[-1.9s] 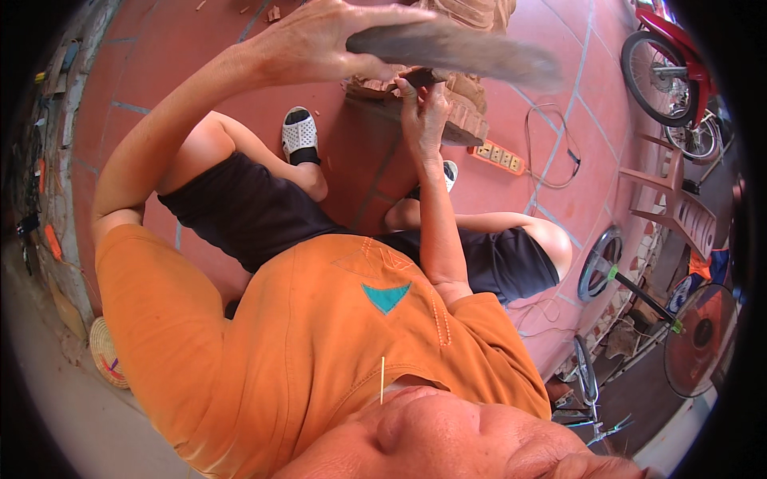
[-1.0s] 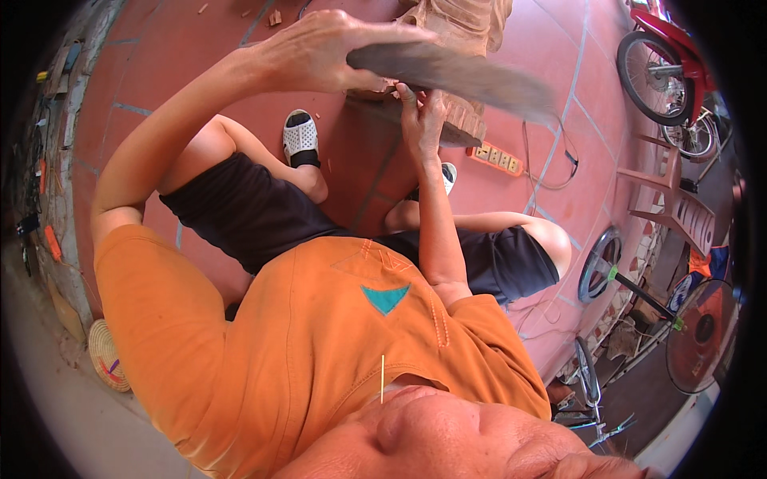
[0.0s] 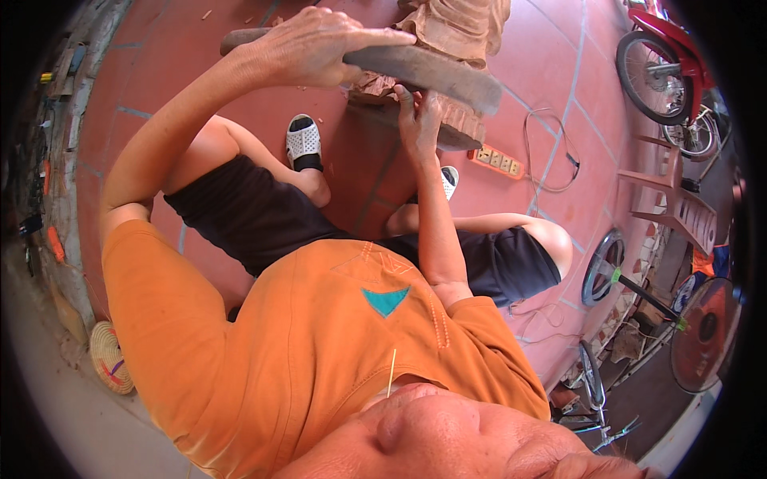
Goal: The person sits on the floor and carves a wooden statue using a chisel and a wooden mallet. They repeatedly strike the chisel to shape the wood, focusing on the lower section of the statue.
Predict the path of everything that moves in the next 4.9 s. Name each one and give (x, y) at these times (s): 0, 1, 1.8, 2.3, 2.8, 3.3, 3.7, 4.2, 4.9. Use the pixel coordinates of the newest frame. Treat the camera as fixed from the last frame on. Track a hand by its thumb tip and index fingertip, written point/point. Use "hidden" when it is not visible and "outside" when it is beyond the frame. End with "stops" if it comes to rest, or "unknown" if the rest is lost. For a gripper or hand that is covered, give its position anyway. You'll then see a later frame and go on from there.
long wooden mallet: (366, 55) (381, 36) (388, 16) (375, 44) (359, 51) (380, 31) (387, 18) (373, 23) (385, 30)
dark-handled chisel: (411, 89) (424, 79) (420, 77) (409, 77) (403, 82) (413, 76) (416, 71) (428, 67) (427, 68)
left hand: (354, 69)/(412, 38) (380, 64)/(428, 7) (380, 52)/outside (366, 70)/(423, 22) (358, 66)/(402, 30) (351, 52)/(398, 4) (361, 48)/outside (362, 52)/(403, 3) (374, 57)/(418, 9)
right hand: (395, 87)/(412, 74) (414, 77)/(427, 67) (409, 80)/(423, 72) (388, 82)/(409, 72) (387, 82)/(403, 77) (396, 76)/(412, 65) (401, 70)/(419, 63) (409, 68)/(419, 59) (409, 66)/(420, 57)

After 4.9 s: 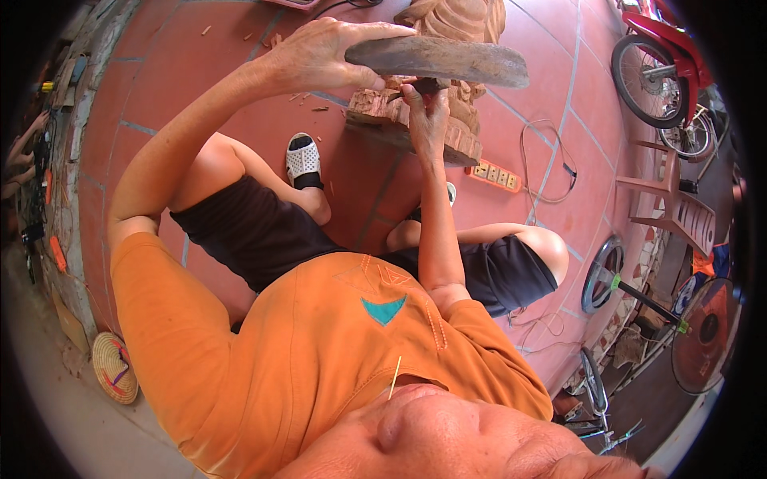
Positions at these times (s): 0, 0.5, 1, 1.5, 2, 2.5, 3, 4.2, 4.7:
long wooden mallet: (381, 54) (381, 57) (383, 59) (392, 57) (371, 72) (381, 33) (370, 62) (380, 55) (381, 44)
left hand: (371, 81)/(412, 32) (371, 82)/(414, 35) (376, 84)/(414, 36) (380, 78)/(424, 35) (365, 86)/(406, 51) (373, 62)/(408, 3) (362, 86)/(401, 36) (378, 83)/(414, 22) (371, 73)/(409, 16)

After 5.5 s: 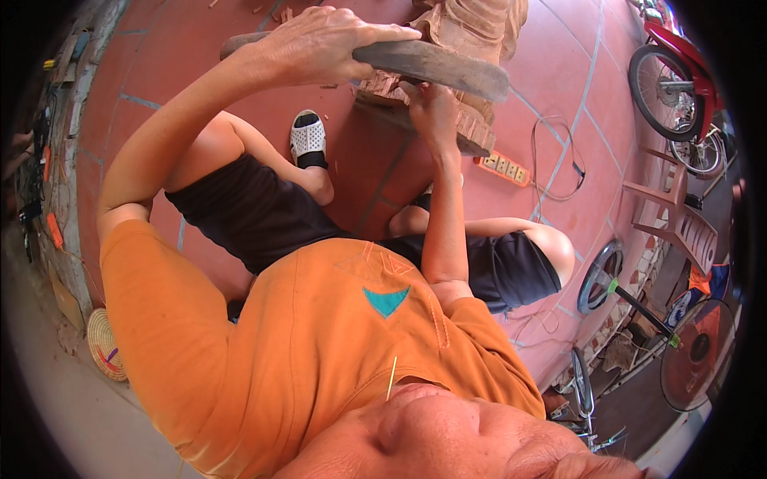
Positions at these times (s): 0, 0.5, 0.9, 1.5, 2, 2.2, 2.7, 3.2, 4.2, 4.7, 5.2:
long wooden mallet: (372, 54) (373, 44) (349, 26) (399, 24) (418, 28) (373, 44) (414, 33) (422, 25) (395, 22) (371, 44) (373, 28)
dark-handled chisel: (416, 81) (419, 76) (446, 75) (431, 71) (425, 69) (424, 74) (427, 72) (425, 70) (444, 70) (423, 73) (432, 69)
left hand: (368, 68)/(419, 29) (368, 61)/(412, 23) (390, 26)/outside (388, 58)/(392, 18) (415, 63)/(419, 18) (363, 59)/(377, 29) (406, 69)/(413, 25) (420, 58)/(418, 20) (383, 49)/(385, 12) (359, 62)/(362, 34) (362, 50)/(365, 19)
right hand: (403, 85)/(417, 70) (405, 83)/(418, 71) (435, 74)/(444, 64) (413, 74)/(422, 63) (408, 71)/(416, 66) (406, 78)/(415, 70) (415, 72)/(423, 63) (409, 71)/(420, 66) (428, 68)/(435, 59) (410, 71)/(418, 63) (414, 69)/(424, 61)

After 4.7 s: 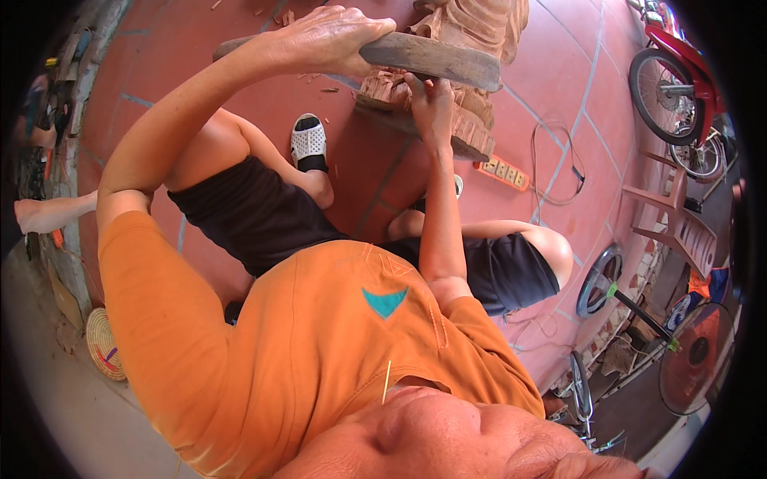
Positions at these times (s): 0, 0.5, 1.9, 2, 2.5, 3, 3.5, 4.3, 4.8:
long wooden mallet: (372, 48) (374, 33) (390, 43) (392, 40) (393, 52) (380, 35) (393, 48) (379, 28) (399, 23)
dark-handled chisel: (423, 77) (432, 73) (434, 74) (446, 80) (434, 83) (444, 85) (420, 85) (455, 91) (470, 92)
left hand: (360, 66)/(363, 38) (363, 54)/(366, 23) (380, 66)/(386, 39) (380, 61)/(386, 33) (384, 77)/(388, 44) (374, 52)/(377, 24) (381, 72)/(385, 44) (362, 52)/(362, 22) (385, 57)/(387, 26)
right hand: (410, 75)/(418, 66) (415, 73)/(424, 65) (418, 76)/(421, 70) (434, 75)/(435, 70) (413, 82)/(418, 76) (432, 80)/(439, 75) (406, 87)/(414, 76) (447, 86)/(454, 80) (459, 87)/(467, 79)

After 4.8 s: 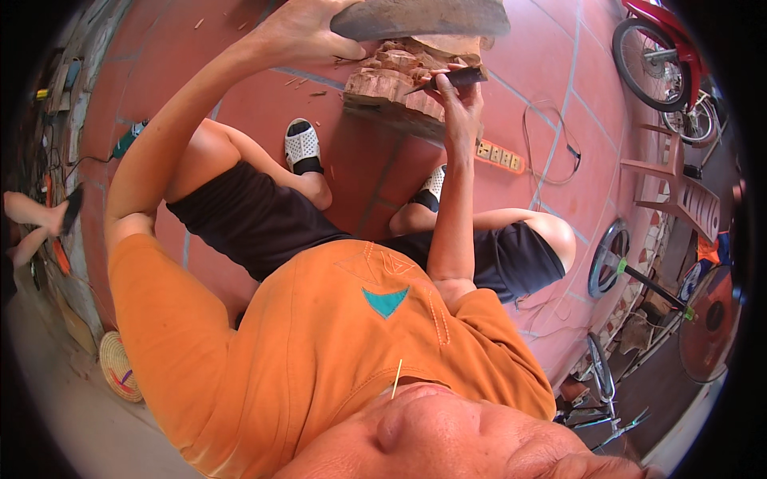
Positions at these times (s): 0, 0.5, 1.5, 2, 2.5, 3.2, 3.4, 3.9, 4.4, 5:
long wooden mallet: (369, 18) (290, 45) (322, 99) (322, 99) (312, 93) (321, 110) (314, 107) (306, 104) (275, 98) (293, 106)
dark-handled chisel: (452, 79) (398, 23) (378, 53) (370, 56) (367, 61) (361, 73) (359, 71) (353, 65) stops
left hand: (359, 53)/(358, 22) outside (346, 110)/(334, 99) (347, 112)/(333, 103) (335, 107)/(324, 91) (342, 121)/(329, 111) (336, 116)/(323, 104) (327, 109)/(315, 104) (292, 98)/(288, 83) (327, 117)/(318, 112)
right hand: (440, 75)/(448, 66) (387, 41)/(399, 20) (367, 74)/(378, 41) (362, 75)/(367, 43) (361, 81)/(365, 48) (358, 90)/(356, 57) (357, 90)/(354, 55) (359, 85)/(355, 53) stops

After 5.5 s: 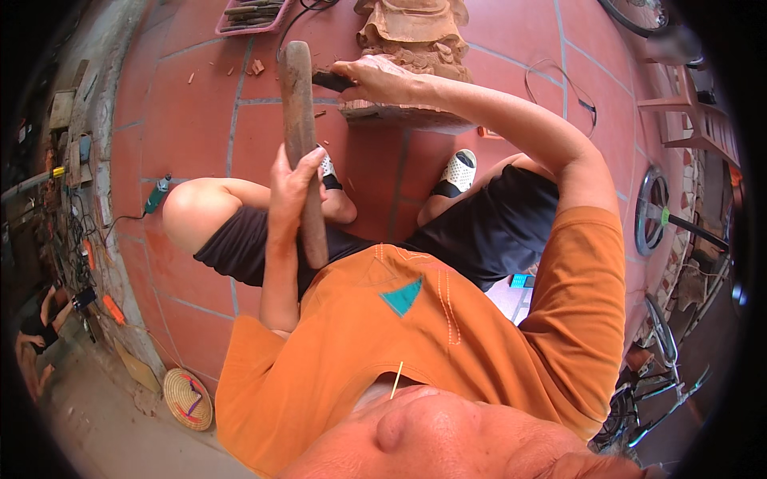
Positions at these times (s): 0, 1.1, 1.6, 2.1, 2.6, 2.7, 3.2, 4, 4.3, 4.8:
long wooden mallet: (302, 150) (281, 143) (287, 143) (275, 148) (286, 149) (287, 148) (287, 151) (296, 151) stops
dark-handled chisel: (336, 81) (332, 84) (318, 85) (345, 73) (305, 72) (326, 53) (351, 47) (353, 56) (337, 49) (339, 71)
left hand: (318, 147)/(310, 143) (297, 136)/(292, 133) (303, 132)/(297, 128) (289, 139)/(284, 133) (300, 141)/(295, 135) (301, 143)/(296, 136) (302, 144)/(299, 138) (313, 144)/(307, 147) unknown
right hand: (342, 98)/(333, 75) (339, 100)/(335, 80) (330, 101)/(326, 85) (344, 92)/(346, 73) (316, 89)/(312, 62) (324, 78)/(326, 54) (346, 24)/(339, 27) (340, 39)/(325, 28) (333, 67)/(325, 47) (341, 84)/(327, 67)

